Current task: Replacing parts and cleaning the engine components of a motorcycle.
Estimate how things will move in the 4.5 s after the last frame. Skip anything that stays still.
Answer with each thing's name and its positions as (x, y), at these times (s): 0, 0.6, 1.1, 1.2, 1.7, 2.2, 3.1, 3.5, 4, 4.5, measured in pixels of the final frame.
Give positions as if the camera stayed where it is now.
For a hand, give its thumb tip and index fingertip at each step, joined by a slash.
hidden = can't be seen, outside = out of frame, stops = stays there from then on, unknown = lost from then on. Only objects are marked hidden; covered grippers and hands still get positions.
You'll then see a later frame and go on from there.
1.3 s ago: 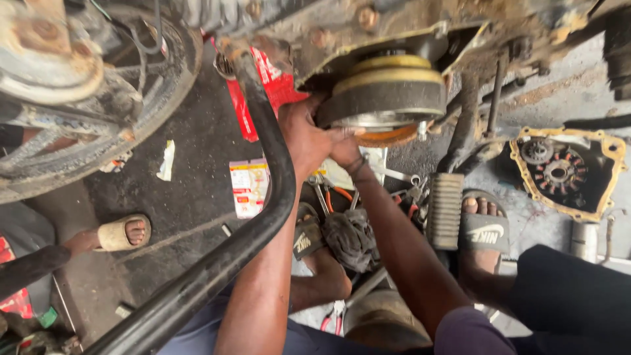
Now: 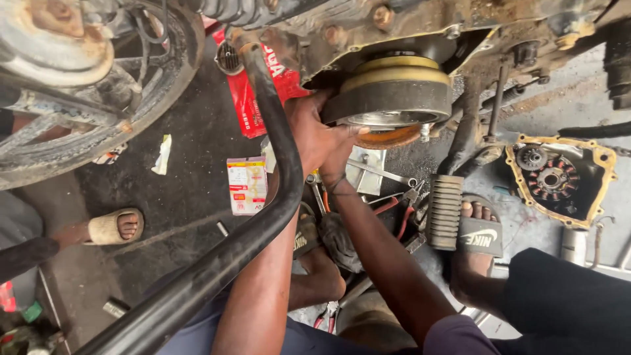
grey cloth rag: (341, 242) (341, 242) (341, 242) (341, 242) (341, 242) (341, 242) (341, 242) (352, 231) (296, 238) (364, 341)
left hand: (361, 129)/(343, 97) (359, 126)/(345, 96) (366, 120)/(348, 88) (367, 120)/(349, 88) (369, 126)/(352, 94) (370, 120)/(354, 85) (353, 167)/(319, 107) (340, 195)/(312, 146) (295, 280)/(279, 233) (348, 342)/(303, 314)
right hand: (324, 125)/(330, 116) (338, 121)/(337, 112) (335, 121)/(336, 111) (334, 122)/(338, 110) (337, 128)/(339, 116) (332, 131)/(335, 116) (327, 205)/(341, 184) (359, 210)/(357, 199) (331, 246)/(313, 214) (316, 293)/(300, 229)

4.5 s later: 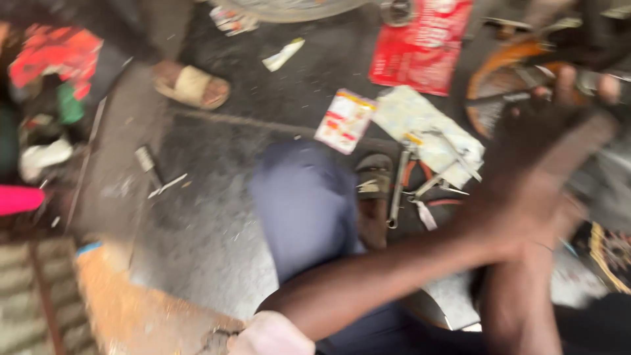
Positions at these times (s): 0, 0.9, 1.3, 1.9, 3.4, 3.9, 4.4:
grey cloth rag: (605, 177) (535, 122) (574, 149) (557, 112) (553, 120) (546, 105) (554, 99)
left hand: (572, 183)/(587, 130) (538, 145)/(522, 106) (568, 180)/(578, 116) (513, 170)/(516, 133) (546, 183)/(543, 150) (550, 178)/(549, 149) (563, 172)/(543, 147)
right hand: (558, 141)/(546, 101) (545, 139)/(555, 119) (617, 132)/(608, 101) (565, 114)/(565, 103) unknown

